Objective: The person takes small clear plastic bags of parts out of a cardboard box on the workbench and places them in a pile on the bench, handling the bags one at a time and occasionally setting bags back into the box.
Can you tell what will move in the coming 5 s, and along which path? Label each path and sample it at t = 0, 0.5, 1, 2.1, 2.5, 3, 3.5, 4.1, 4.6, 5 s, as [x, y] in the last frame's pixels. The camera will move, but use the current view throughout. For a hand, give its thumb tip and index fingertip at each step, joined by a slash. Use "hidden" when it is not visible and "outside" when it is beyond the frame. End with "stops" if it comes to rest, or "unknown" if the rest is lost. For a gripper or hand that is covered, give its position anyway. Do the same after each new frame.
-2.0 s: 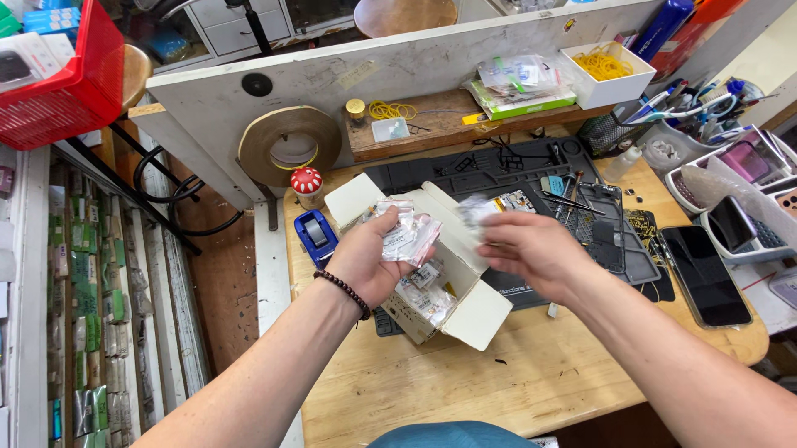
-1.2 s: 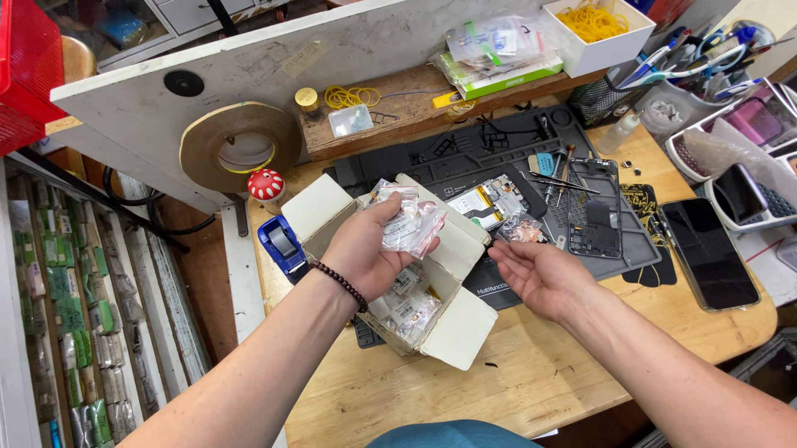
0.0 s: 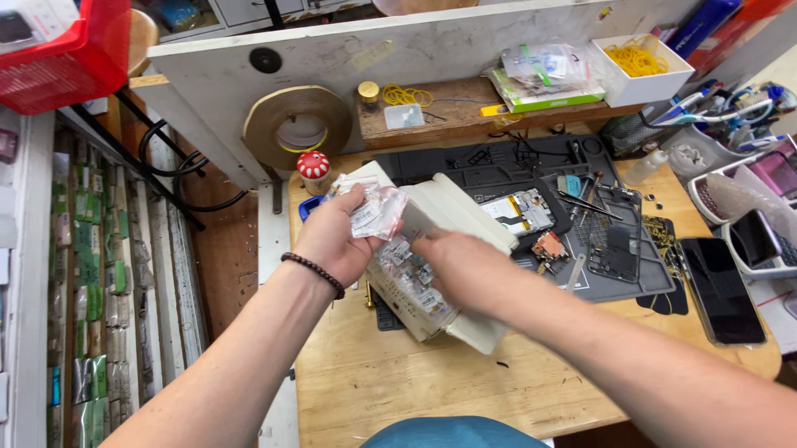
bunch of small clear parts bags: [374, 209] [374, 213] [355, 212] [400, 225] [402, 227] [378, 216] [380, 214] [393, 210] [377, 209] [376, 208]
left hand: [358, 187]/[375, 184] [354, 192]/[370, 189] [338, 190]/[355, 187] [394, 207]/[408, 201] [406, 206]/[418, 201] [372, 200]/[377, 192] [369, 199]/[379, 193] [379, 178]/[401, 183] [376, 200]/[379, 189] [366, 194]/[374, 189]
right hand: [436, 282]/[412, 251] [418, 268]/[399, 233] [444, 228]/[443, 233] [446, 218]/[431, 172] [435, 222]/[423, 171] [414, 285]/[416, 250] [412, 271]/[400, 254] [414, 186]/[415, 186] [426, 264]/[408, 246] [437, 228]/[434, 227]

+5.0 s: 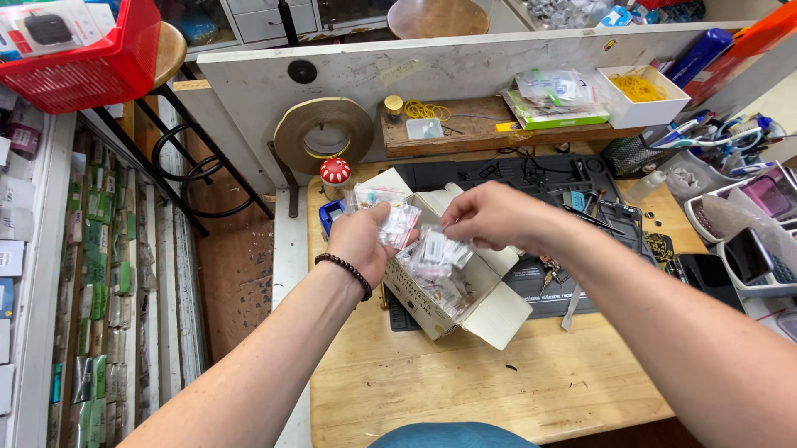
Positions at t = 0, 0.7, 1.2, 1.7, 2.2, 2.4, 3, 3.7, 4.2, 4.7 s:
bunch of small clear parts bags: [391, 217] [414, 228] [413, 222] [390, 219] [388, 220] [401, 220] [399, 215] [396, 218] [403, 215] [402, 214]
small clear bag with barcode label: [441, 251] [433, 228] [422, 215] hidden hidden hidden hidden hidden hidden hidden
tiny clear parts bag: hidden hidden hidden hidden [444, 197] [440, 186] [416, 211] hidden hidden hidden
left hand: [384, 203]/[390, 199] [414, 212]/[425, 205] [404, 197]/[420, 195] [389, 210]/[391, 202] [387, 208]/[393, 199] [402, 211]/[413, 202] [398, 203]/[406, 194] [390, 204]/[393, 200] [403, 203]/[415, 192] [403, 198]/[417, 189]
right hand: [450, 238]/[447, 236] [443, 213]/[444, 212] [431, 197]/[433, 196] [451, 284]/[442, 262] [463, 198]/[460, 192] [464, 194]/[466, 193] [450, 215]/[441, 201] [447, 240]/[448, 234] [460, 197]/[453, 195] [456, 198]/[454, 197]

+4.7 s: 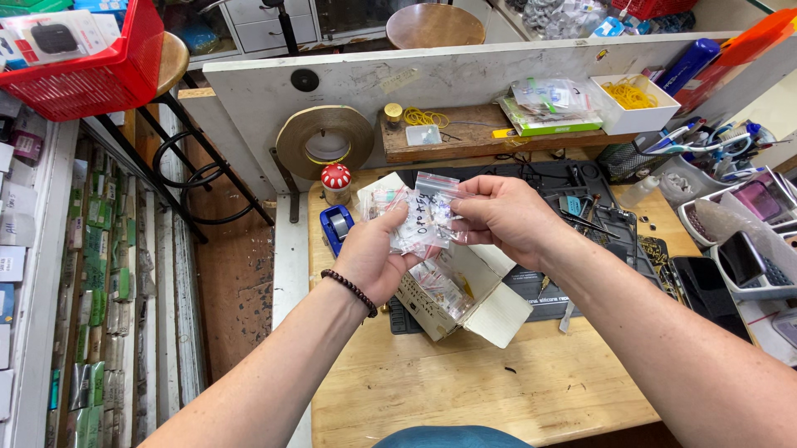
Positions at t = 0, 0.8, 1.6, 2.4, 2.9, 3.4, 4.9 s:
clear zip bag with handwriting: [427, 217] [420, 219] [424, 221] [420, 221] [424, 223] [424, 222] [418, 232]
small clear zip bag of dark parts: hidden [448, 214] [449, 213] [454, 211] [462, 211] [463, 209] [473, 195]
left hand: [402, 203]/[416, 194] [417, 212]/[410, 193] [424, 216]/[415, 194] [420, 215]/[416, 201] [424, 218]/[420, 203] [424, 217]/[421, 202] [417, 226]/[416, 218]
right hand: [454, 203]/[452, 202] [459, 196]/[445, 196] [457, 201]/[445, 192] [461, 197]/[451, 188] [469, 198]/[459, 188] [472, 196]/[462, 187] [484, 188]/[474, 180]

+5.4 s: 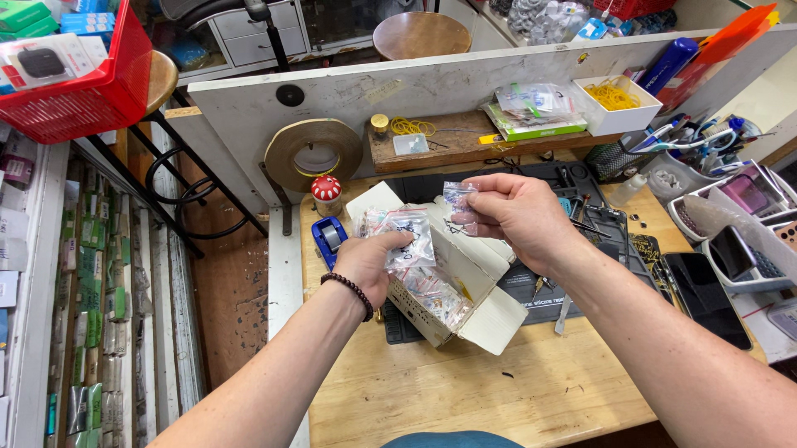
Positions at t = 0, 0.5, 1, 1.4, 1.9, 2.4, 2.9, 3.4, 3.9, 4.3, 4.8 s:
small clear zip bag of dark parts: [460, 204] [457, 242] [457, 243] [532, 204] [503, 206] [522, 196] [597, 188] [609, 202] [609, 210] [528, 239] [509, 185]
right hand: [471, 193]/[460, 188] [464, 230]/[455, 223] [464, 232]/[456, 223] [533, 201]/[529, 192] [504, 201]/[498, 195] [520, 180]/[515, 173] [592, 166]/[600, 173] [605, 176]/[609, 183] [613, 186]/[610, 190] [543, 231]/[533, 228] [515, 179]/[514, 175]

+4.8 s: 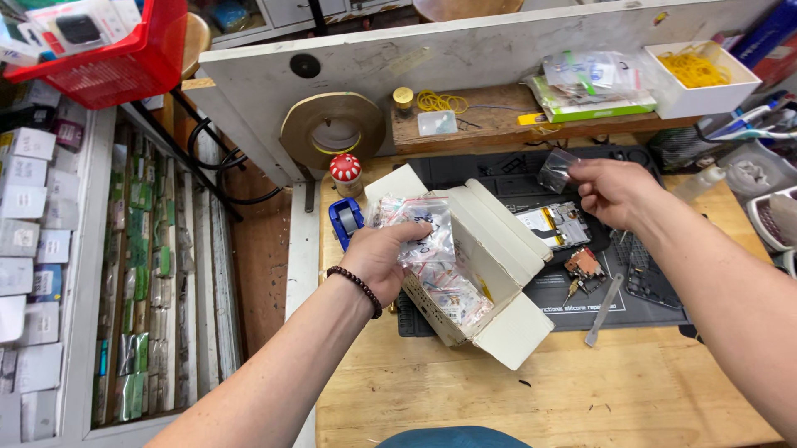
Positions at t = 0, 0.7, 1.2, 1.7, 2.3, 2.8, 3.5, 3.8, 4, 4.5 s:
bunch of small clear parts bags: [412, 228] [388, 217] [397, 212] [402, 213] [415, 216] [421, 223] [400, 206] [400, 211] [405, 218] [415, 228]
clear zip bag with handwriting: [426, 230] [400, 219] [408, 214] [413, 216] hidden hidden hidden hidden hidden hidden
small clear zip bag of dark parts: [557, 169] [551, 185] stops
small clear bag with white label: hidden hidden hidden [481, 240] [443, 227] [433, 227] [417, 209] hidden hidden hidden
clear bags with blue-marked labels: hidden hidden hidden hidden hidden hidden [445, 262] [466, 241] [467, 228] [466, 207]
left hand: [424, 225]/[424, 216] [402, 213]/[400, 201] [407, 208]/[405, 197] [411, 209]/[411, 195] [430, 201]/[435, 188] [433, 208]/[442, 196] [408, 203]/[408, 194] [409, 204]/[414, 191] [419, 213]/[428, 196] [426, 219]/[443, 203]
right hand: [564, 161]/[564, 156] [460, 302]/[447, 283] [454, 297]/[450, 279] [489, 225]/[481, 216] [462, 204]/[463, 200] [444, 206]/[447, 204] [460, 278]/[455, 267] [479, 241]/[468, 236] [476, 225]/[468, 222] [474, 207]/[470, 203]

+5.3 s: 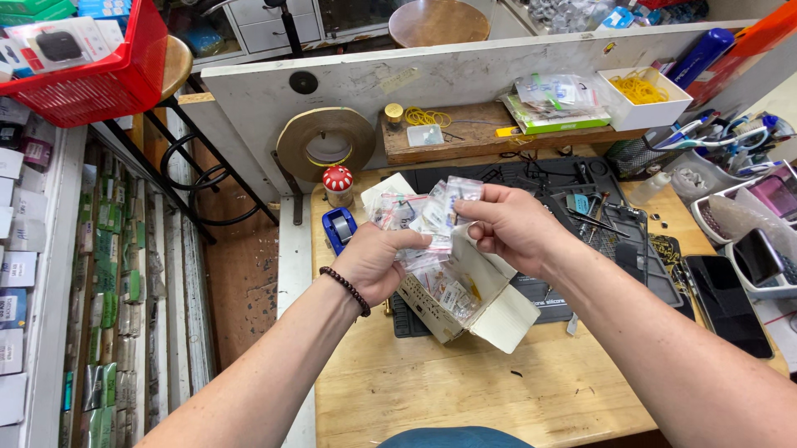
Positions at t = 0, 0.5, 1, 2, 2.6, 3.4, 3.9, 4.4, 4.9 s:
bunch of small clear parts bags: [408, 229] [410, 230] [408, 232] [414, 234] [387, 223] [372, 218] [401, 223] [402, 222] [387, 224]
clear bags with blue-marked labels: [451, 205] [466, 191] [448, 214] [432, 228] [401, 228] hidden hidden hidden hidden
clear zip bags with white labels: hidden hidden hidden hidden hidden [454, 231] [432, 240] [437, 235] [424, 231]
left hand: [426, 236]/[431, 213] [421, 236]/[427, 217] [417, 231]/[428, 208] [419, 226]/[433, 209] [394, 218]/[388, 207] [383, 209]/[387, 192] [420, 221]/[427, 204] [417, 220]/[425, 204] [403, 221]/[404, 204]
right hand: [458, 207]/[455, 206] [483, 192]/[476, 187] [460, 217]/[465, 217] [448, 222]/[451, 220] [445, 306]/[440, 278] [463, 226]/[465, 228] [439, 220]/[436, 213] [456, 216]/[452, 206] [481, 196]/[476, 189]

